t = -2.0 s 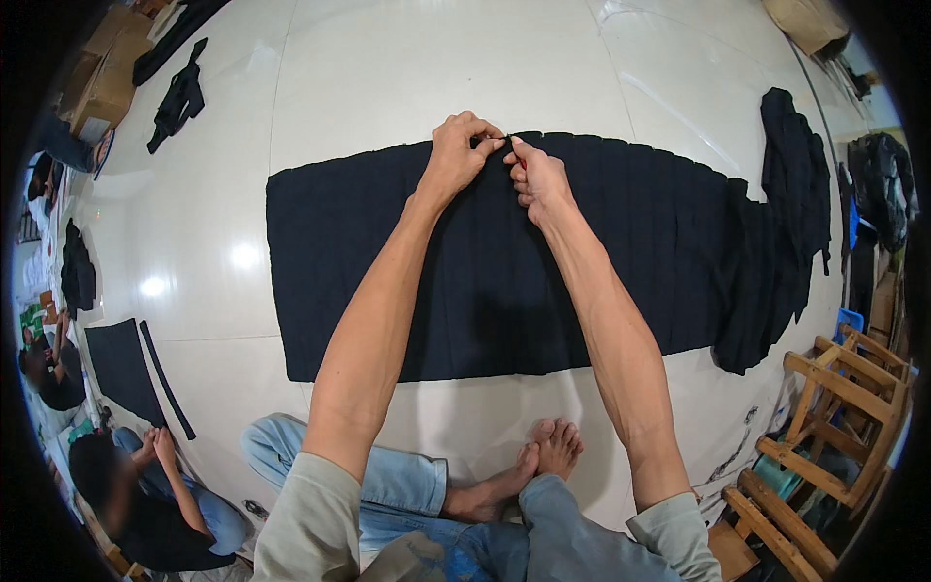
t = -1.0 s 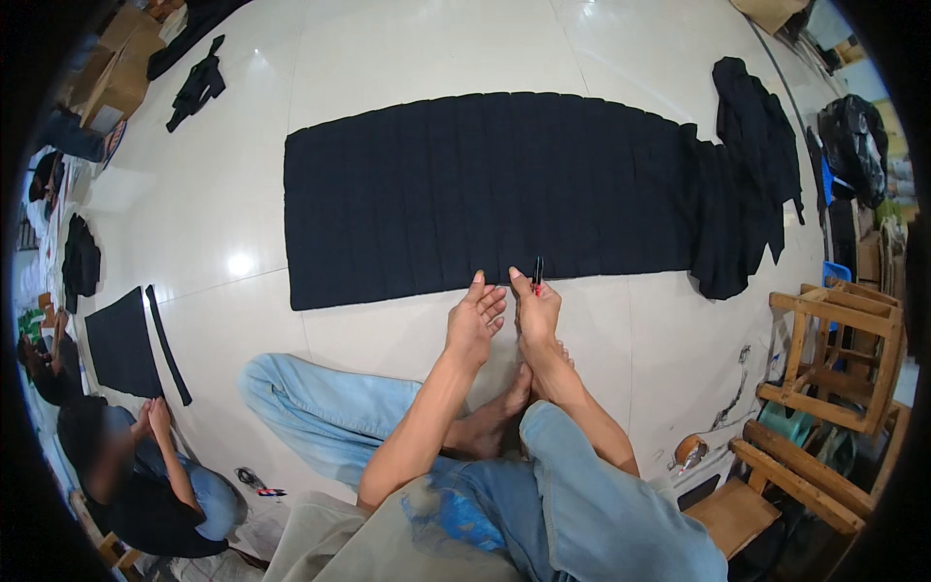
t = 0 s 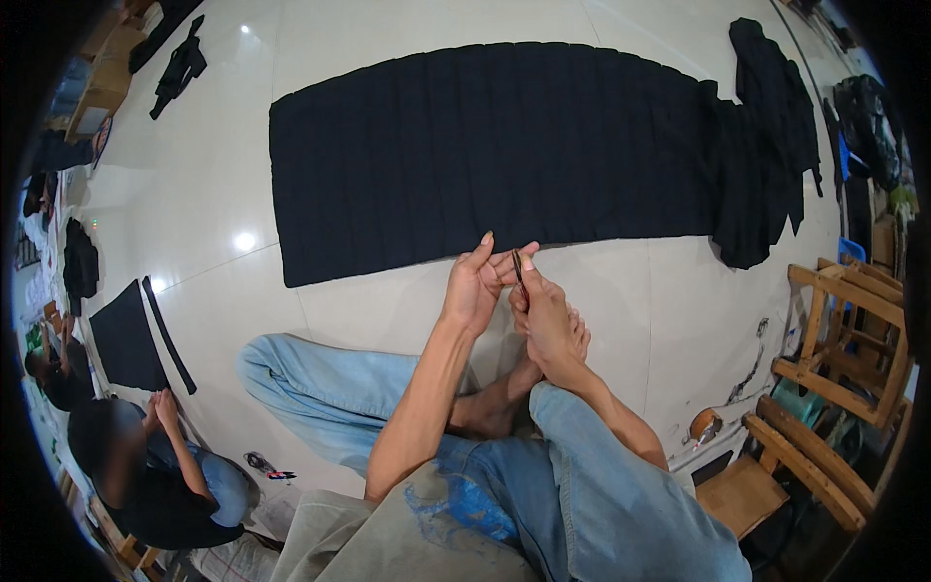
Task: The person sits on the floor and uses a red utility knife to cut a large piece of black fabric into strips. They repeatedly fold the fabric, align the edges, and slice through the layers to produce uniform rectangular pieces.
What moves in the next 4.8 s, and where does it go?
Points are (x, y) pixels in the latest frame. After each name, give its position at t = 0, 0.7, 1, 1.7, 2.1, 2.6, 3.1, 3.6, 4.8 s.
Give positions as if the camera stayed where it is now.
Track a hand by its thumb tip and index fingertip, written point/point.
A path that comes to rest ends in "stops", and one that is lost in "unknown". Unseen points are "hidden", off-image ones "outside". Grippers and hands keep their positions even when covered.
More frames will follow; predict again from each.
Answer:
large black pleated fabric: (506, 150) (505, 151) (508, 149) (529, 182) (559, 189) (554, 196) (554, 195) (551, 197) (550, 122)
red-handled thread snips: (518, 269) (516, 264) (520, 267) (573, 203) (600, 169) (523, 122) (516, 115) (565, 123) (590, 220)
left hand: (486, 232)/(521, 246) (486, 235)/(520, 250) (488, 234)/(521, 248) (470, 254)/(429, 223) (514, 126)/(500, 95) (503, 106)/(500, 105) (501, 108)/(499, 106) (495, 106)/(489, 90) (524, 200)/(535, 212)
right hand: (530, 258)/(520, 295) (525, 259)/(511, 288) (526, 264)/(512, 287) (665, 209)/(679, 200) (613, 162)/(589, 189) (531, 106)/(509, 134) (519, 99)/(505, 127) (571, 116)/(550, 142) (564, 201)/(564, 222)

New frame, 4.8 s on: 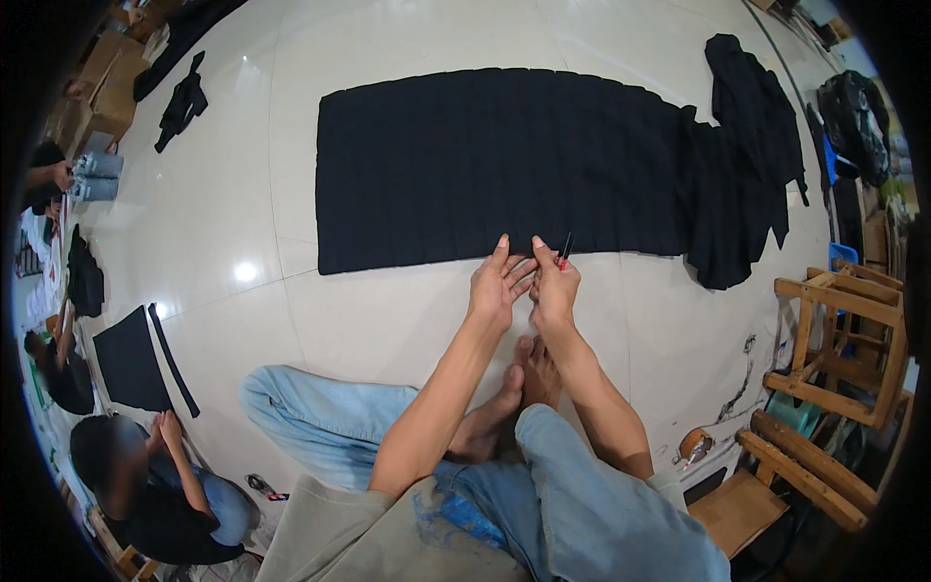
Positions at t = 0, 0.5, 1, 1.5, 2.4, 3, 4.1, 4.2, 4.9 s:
large black pleated fabric: (524, 163) (518, 167) (519, 168) (518, 166) (521, 167) (538, 215) (528, 222) stops
red-handled thread snips: (564, 255) (542, 289) (520, 274) (517, 273) (534, 287) hidden (496, 145) (496, 145) (519, 153)
left hand: (501, 239)/(513, 249) (499, 242)/(523, 249) (497, 240)/(522, 267) (494, 239)/(519, 258) (495, 256)/(509, 271) (468, 294)/(436, 266) (479, 140)/(472, 139) (478, 140)/(473, 139) (472, 137)/(465, 128)
right hand: (539, 238)/(540, 258) (555, 267)/(529, 295) (530, 263)/(511, 288) (524, 264)/(510, 288) (538, 284)/(528, 305) (655, 246)/(665, 239) (498, 131)/(491, 160) (497, 131)/(491, 160) (524, 136)/(508, 164)

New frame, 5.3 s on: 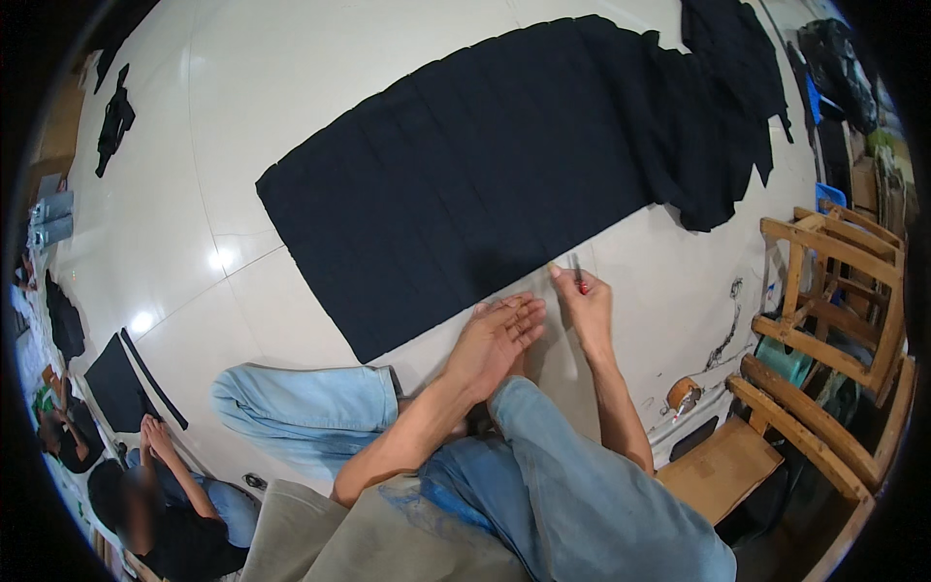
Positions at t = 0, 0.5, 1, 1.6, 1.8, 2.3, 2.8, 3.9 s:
red-handled thread snips: (579, 276) (565, 253) (537, 291) (525, 287) (525, 288) (480, 212) (430, 133) (409, 109)
left hand: (510, 289)/(530, 288) (503, 259)/(521, 262) (499, 263)/(512, 287) (505, 265)/(521, 284) (504, 265)/(521, 285) (516, 299)/(530, 299) (388, 107)/(375, 96) (375, 109)/(374, 99)
right hand: (553, 263)/(555, 283) (540, 251)/(547, 270) (547, 285)/(535, 313) (531, 280)/(524, 308) (531, 280)/(524, 309) (560, 282)/(544, 308) (421, 110)/(412, 141) (399, 89)/(392, 115)

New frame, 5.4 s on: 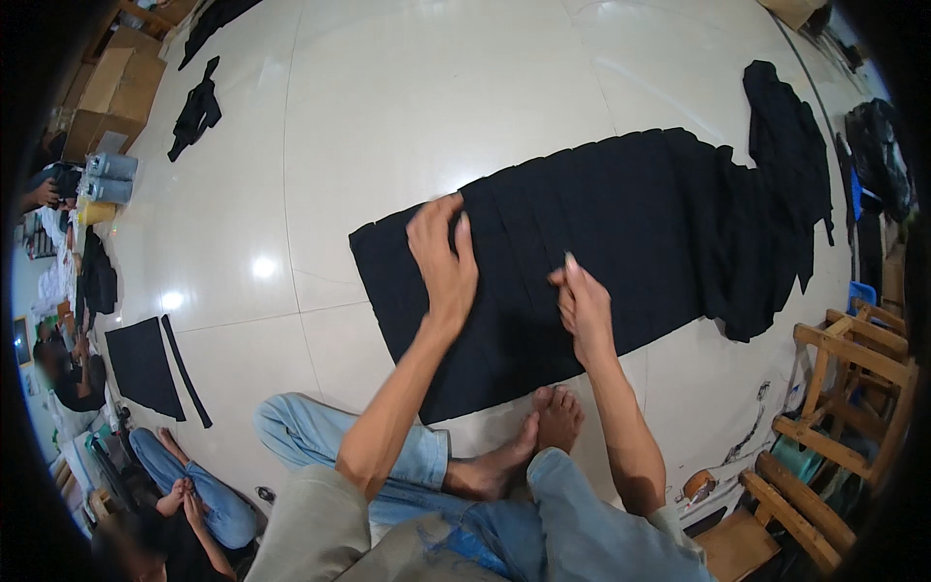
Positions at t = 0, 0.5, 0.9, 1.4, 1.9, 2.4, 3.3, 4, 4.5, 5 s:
large black pleated fabric: (550, 262) (575, 235) (572, 235) (571, 238) (568, 244) (565, 245) (566, 248) (586, 271) (582, 259) (579, 257)
red-handled thread snips: (564, 271) (624, 309) (601, 321) (599, 338) (553, 354) (552, 352) (612, 369) (567, 269) (528, 195) (520, 194)
left hand: (465, 226)/(461, 206) (503, 313)/(495, 274) (534, 346)/(554, 350) (537, 328)/(549, 334) (538, 333)/(558, 341) (538, 333)/(555, 346) (494, 353)/(491, 333) (521, 257)/(496, 220) (508, 196)/(496, 185) (500, 185)/(496, 180)
right hand: (570, 263)/(555, 285) (608, 300)/(618, 305) (570, 317)/(594, 317) (592, 341)/(582, 350) (560, 353)/(544, 375) (558, 351)/(546, 373) (592, 353)/(596, 349) (652, 271)/(644, 285) (530, 177)/(518, 210) (521, 176)/(514, 211)

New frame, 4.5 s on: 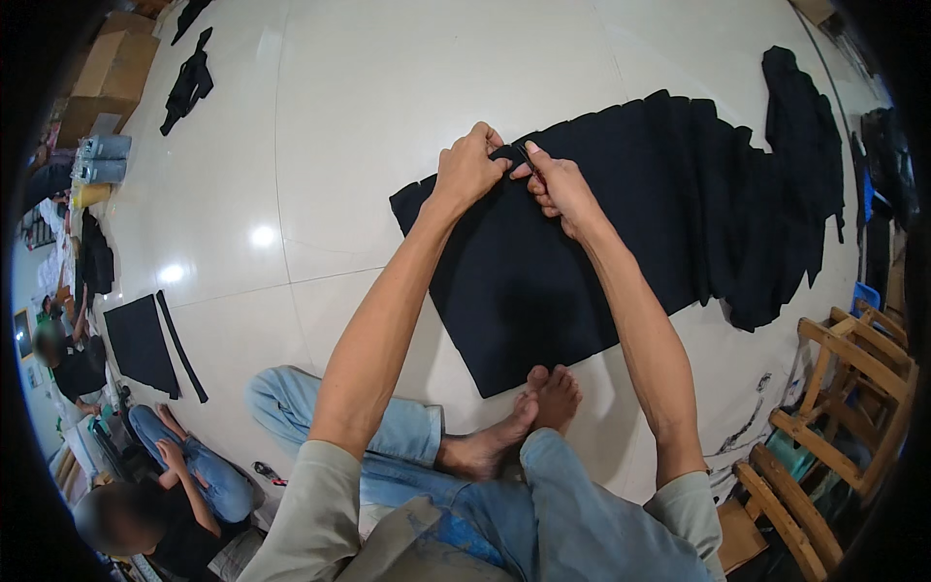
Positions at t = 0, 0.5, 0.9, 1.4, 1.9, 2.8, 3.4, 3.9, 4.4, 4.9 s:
large black pleated fabric: (585, 233) (582, 230) (584, 231) (584, 233) (585, 235) (576, 238) (577, 240) (570, 234) stops
red-handled thread snips: (529, 163) (521, 161) (525, 167) (525, 166) (526, 159) (491, 178) (494, 163) (460, 191) (452, 179) (433, 210)
left hand: (508, 164)/(496, 152) (500, 152)/(495, 146) (494, 157)/(494, 145) (500, 153)/(494, 149) (499, 156)/(491, 148) (460, 166)/(458, 163) (458, 175)/(450, 167) (441, 179)/(435, 174) (442, 186)/(436, 178) (410, 194)/(406, 193)
right hand: (532, 144)/(519, 179) (522, 143)/(514, 179) (523, 141)/(511, 176) (521, 141)/(510, 175) (525, 138)/(516, 170) (487, 154)/(478, 187) (495, 150)/(487, 183) (459, 170)/(449, 204) (453, 165)/(452, 196) (433, 188)/(426, 222)

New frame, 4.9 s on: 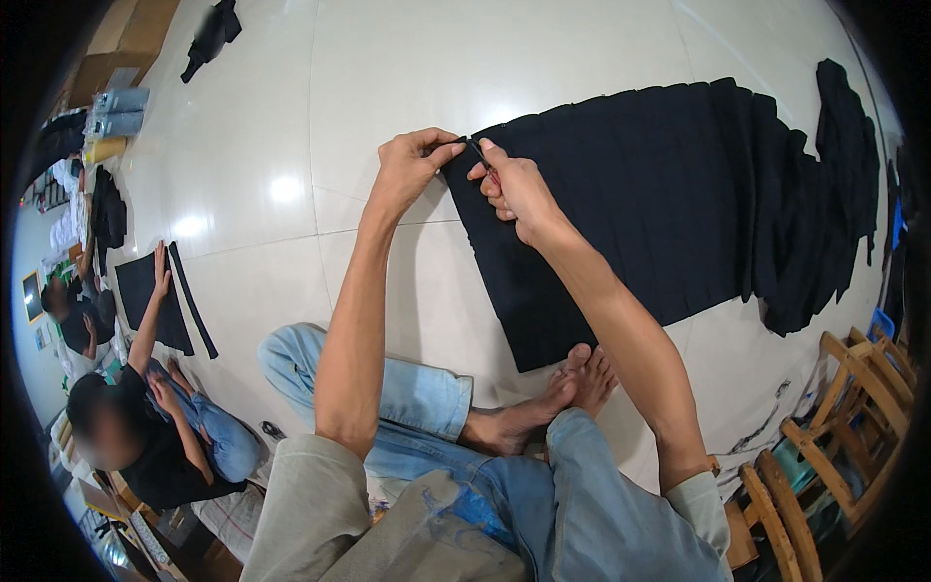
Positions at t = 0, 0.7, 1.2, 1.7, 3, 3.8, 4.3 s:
large black pleated fabric: (623, 212) (626, 210) (657, 161) (659, 162) (646, 162) stops
red-handled thread snips: (486, 166) (641, 223) (710, 189) (569, 319) (549, 296) (547, 297) (590, 318)
left hand: (461, 147)/(455, 146) (542, 221)/(525, 169) (561, 143)/(533, 99) (545, 270)/(528, 268) (536, 275)/(519, 261) (533, 275)/(516, 262) (539, 266)/(525, 262)
right hand: (488, 143)/(477, 179) (634, 227)/(629, 238) (698, 177)/(707, 182) (580, 302)/(553, 317) (559, 284)/(543, 310) (556, 283)/(541, 308) (599, 298)/(572, 316)

